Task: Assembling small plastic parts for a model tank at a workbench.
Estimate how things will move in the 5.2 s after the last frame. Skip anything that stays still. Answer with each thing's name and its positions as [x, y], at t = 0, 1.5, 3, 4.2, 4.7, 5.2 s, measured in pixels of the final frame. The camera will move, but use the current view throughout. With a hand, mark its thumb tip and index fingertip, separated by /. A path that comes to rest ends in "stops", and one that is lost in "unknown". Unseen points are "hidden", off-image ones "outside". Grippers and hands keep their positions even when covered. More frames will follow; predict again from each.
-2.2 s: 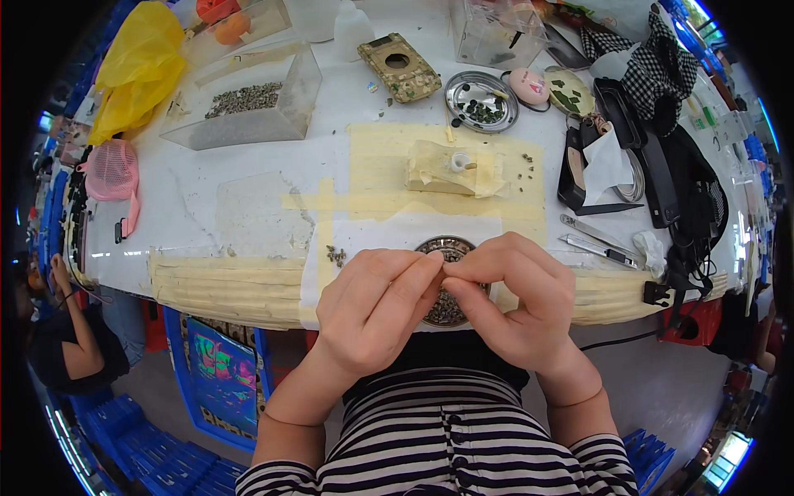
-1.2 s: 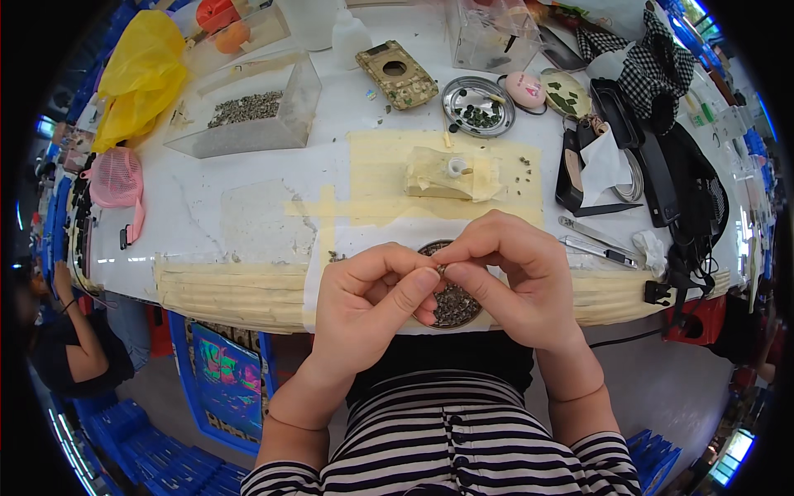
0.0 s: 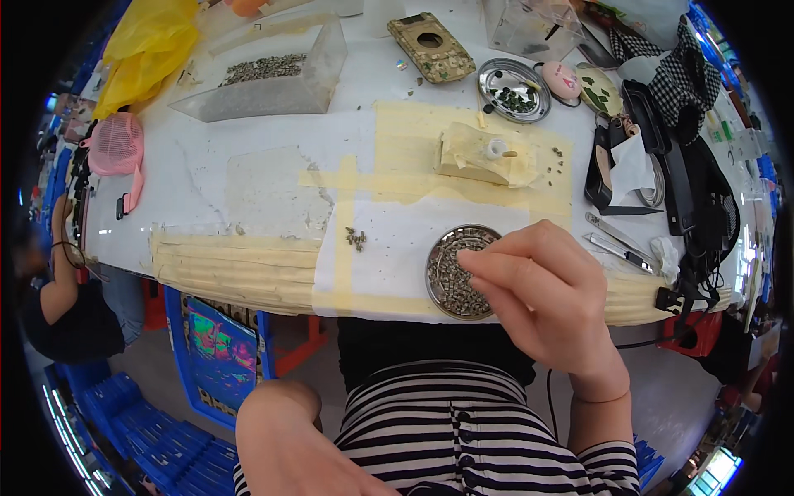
tiny olive plastic model part: hidden [369, 230] [465, 263] [463, 255] stops
left hand: outside [327, 262]/[316, 252] [445, 272]/[457, 257] [447, 266]/[467, 240] [454, 261]/[473, 249] [448, 265]/[460, 254]
right hand: [480, 281]/[477, 263] [402, 231]/[401, 224] [473, 268]/[472, 249] [470, 265]/[481, 256] [469, 269]/[480, 249] [480, 270]/[472, 249]

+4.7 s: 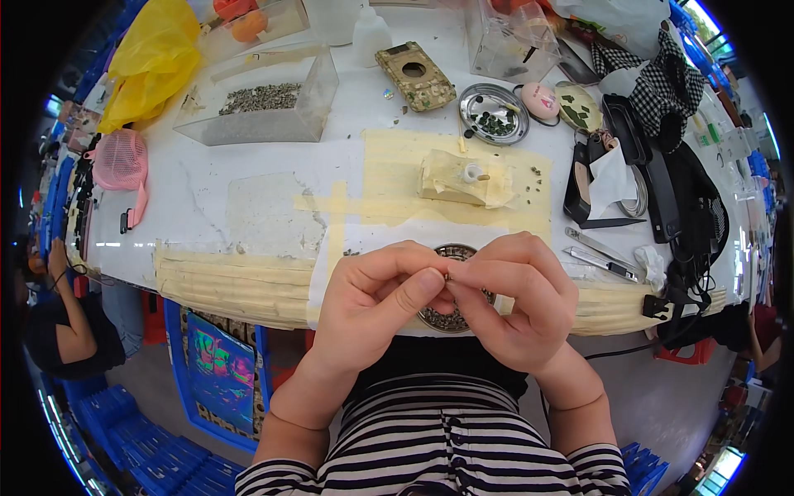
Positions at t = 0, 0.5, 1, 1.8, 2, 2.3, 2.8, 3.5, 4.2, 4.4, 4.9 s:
thin wooden glue applicator stick: [483, 175] [483, 175] [483, 175] [483, 175] [483, 175] [483, 172] [496, 221] [490, 222] [489, 223] [488, 223] [486, 162]
tiny olive plastic model part: [447, 277] [447, 273] [447, 270] [446, 263] [442, 240] [436, 242] [440, 242] [447, 242] [447, 241] [447, 241] [440, 246]
left hand: [434, 277]/[453, 267] [430, 282]/[441, 272] [420, 273]/[440, 259] [435, 271]/[436, 253] [431, 248]/[432, 230] [427, 252]/[424, 230] [429, 250]/[429, 229] [434, 249]/[434, 228] [435, 248]/[435, 226] [434, 249]/[434, 228] [429, 254]/[430, 236]
right hand: [451, 285]/[457, 266] [461, 286]/[449, 266] [454, 276]/[460, 264] [482, 254]/[483, 240] [520, 189]/[525, 170] [493, 187]/[501, 171] [512, 221]/[505, 212] [506, 217]/[501, 218] unknown

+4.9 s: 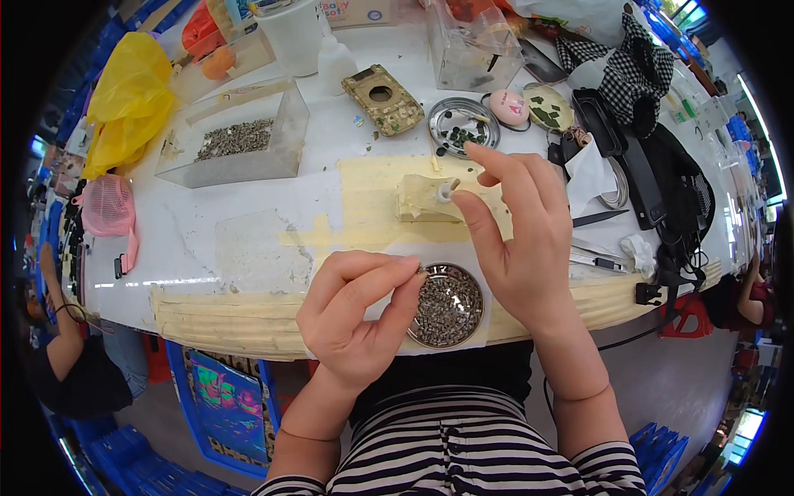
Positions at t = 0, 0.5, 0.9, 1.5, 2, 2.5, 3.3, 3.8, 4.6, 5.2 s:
tiny olive plastic model part: [422, 269] [425, 274] [421, 274] [429, 279] [435, 284] [427, 277] [429, 270] [441, 278] stops
left hand: [413, 277]/[410, 262] [413, 281]/[410, 270] [415, 280]/[410, 265] [425, 284]/[418, 268] [427, 293]/[428, 278] [424, 282]/[416, 268] [425, 280]/[418, 266] [432, 291]/[432, 274] stops
right hand: [465, 198]/[472, 178] [426, 293]/[430, 266] [427, 286]/[429, 254] [429, 297]/[434, 270] [434, 303]/[423, 286] [430, 297]/[430, 267] [436, 288]/[432, 262] [446, 289]/[444, 278] [438, 294]/[433, 276] [447, 290]/[445, 271]

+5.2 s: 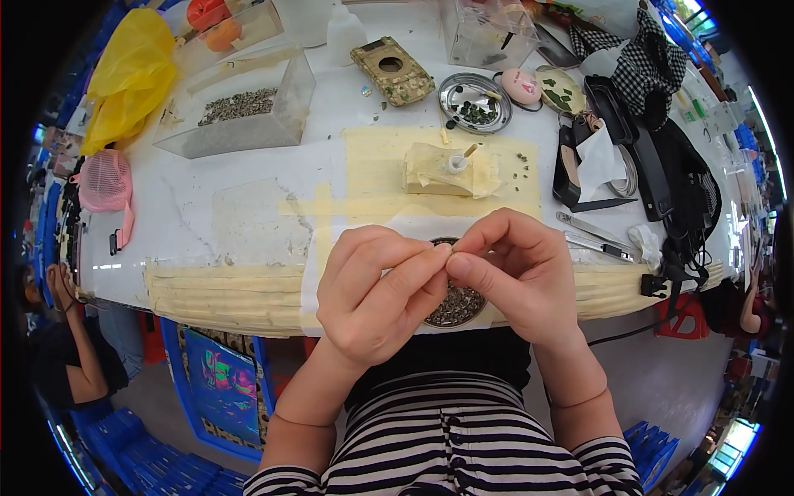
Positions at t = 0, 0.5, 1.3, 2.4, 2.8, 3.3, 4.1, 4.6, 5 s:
tiny olive plastic model part: [449, 255] [441, 243] [445, 242] [441, 242] [440, 245] [452, 257] [449, 254] [446, 252] [440, 245]

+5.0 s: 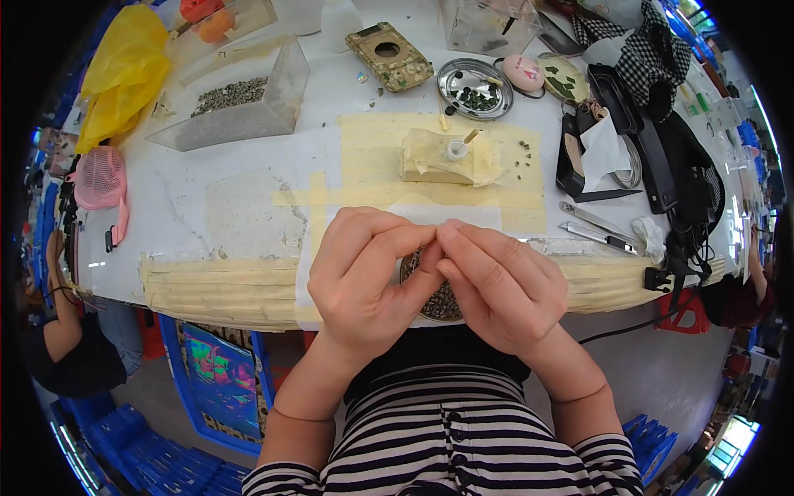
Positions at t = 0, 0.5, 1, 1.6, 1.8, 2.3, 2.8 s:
tiny olive plastic model part: [439, 236] [455, 253] [441, 235] [455, 246] [459, 259] [450, 250] [438, 241]
left hand: [433, 249]/[426, 230] [436, 268]/[445, 243] [438, 253]/[427, 235] [439, 260]/[445, 241] [440, 267]/[444, 253] [434, 259]/[437, 243] [428, 251]/[422, 233]
right hand: [443, 256]/[444, 229] [458, 262]/[445, 249] [451, 273]/[440, 243] [460, 252]/[464, 244] [465, 249]/[453, 254] [452, 263]/[452, 247] [439, 263]/[447, 235]

